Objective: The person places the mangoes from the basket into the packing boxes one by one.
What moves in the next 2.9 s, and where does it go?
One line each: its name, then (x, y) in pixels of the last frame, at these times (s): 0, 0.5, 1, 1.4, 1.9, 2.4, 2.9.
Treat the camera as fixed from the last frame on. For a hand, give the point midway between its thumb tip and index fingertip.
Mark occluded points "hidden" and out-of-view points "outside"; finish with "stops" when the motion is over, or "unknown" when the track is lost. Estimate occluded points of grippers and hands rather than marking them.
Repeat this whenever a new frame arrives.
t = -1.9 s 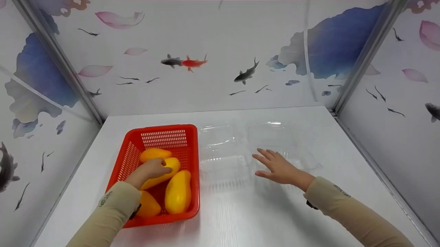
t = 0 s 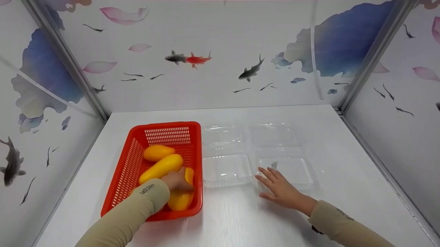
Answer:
large yellow mango: hidden hidden (180, 188) (178, 177) (191, 149) (226, 143) (233, 162)

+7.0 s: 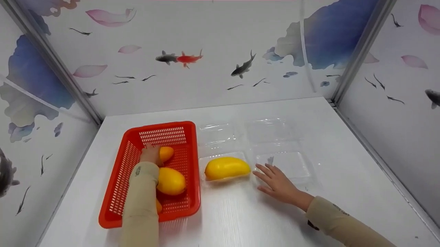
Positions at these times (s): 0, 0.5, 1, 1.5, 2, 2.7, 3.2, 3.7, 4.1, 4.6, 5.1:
small orange mango: hidden (159, 155) (164, 145) (170, 132) (201, 130) (229, 145) (232, 150) (232, 154) (231, 154) (235, 158) (235, 158)

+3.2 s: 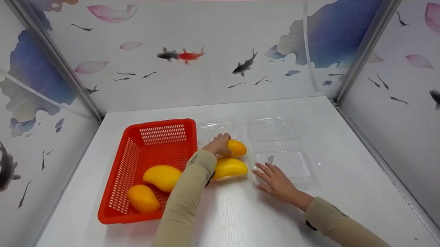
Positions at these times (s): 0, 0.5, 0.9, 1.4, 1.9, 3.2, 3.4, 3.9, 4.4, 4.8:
small orange mango: (232, 148) (232, 152) (231, 152) (236, 157) stops
left hand: (236, 148) (233, 150) (232, 147) (232, 164) (218, 178) (213, 175) stops
right hand: (258, 178) (258, 179) (258, 179) (258, 181) (262, 182) (252, 127) (250, 127) (254, 122) (258, 122) (258, 130)

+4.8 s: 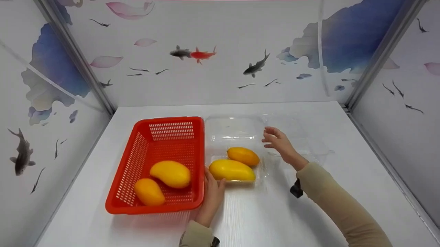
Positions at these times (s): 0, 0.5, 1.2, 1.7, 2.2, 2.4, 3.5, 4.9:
large yellow mango: (232, 171) (232, 171) (232, 171) (232, 171) (232, 171) (232, 171) (232, 171) (228, 155)
small orange mango: (243, 156) (243, 156) (243, 156) (243, 156) (243, 156) (243, 156) (243, 156) (239, 142)
clear plastic clamshell box: (234, 154) (236, 161) (237, 163) (237, 163) (237, 163) (237, 163) (237, 163) (233, 147)
left hand: (218, 173) (217, 172) (212, 172) (216, 177) (217, 177) (217, 179) (229, 188) (250, 159)
right hand: (266, 132) (268, 154) (270, 164) (269, 167) stops

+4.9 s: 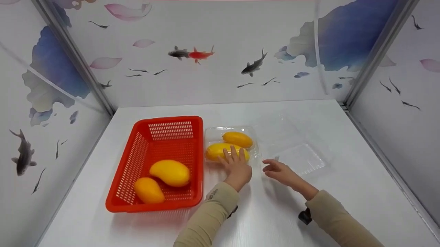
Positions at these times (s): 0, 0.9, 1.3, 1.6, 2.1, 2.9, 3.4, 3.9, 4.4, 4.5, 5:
large yellow mango: (227, 153) (224, 140) stops
small orange mango: (237, 140) (233, 128) stops
clear plastic clamshell box: (231, 145) (227, 133) stops
clear plastic clamshell box: (289, 146) (293, 169) (295, 171) (295, 171) (303, 170) (299, 172) (265, 166) (248, 164) (239, 163) (238, 163) (235, 163)
left hand: (248, 157) (243, 142) (242, 140) (259, 158) (272, 171) (272, 170) (241, 161) (224, 154) (210, 137) (206, 138) (186, 167)
right hand: (266, 167) (262, 203) (261, 209) (263, 208) (299, 197) (354, 176) (305, 180) (286, 181) (277, 184) (276, 185) (272, 186)

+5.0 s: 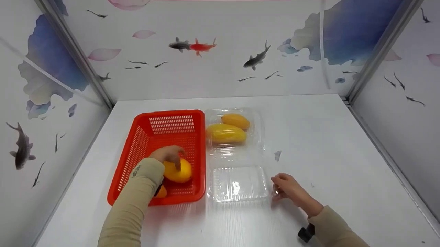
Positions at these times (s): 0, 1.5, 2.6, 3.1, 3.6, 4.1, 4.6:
large yellow mango: (173, 169) (176, 149) (240, 157) (245, 175) (243, 181) stops
left hand: (188, 162) (186, 148) (251, 156) (252, 177) (252, 182) (255, 176) (222, 143)

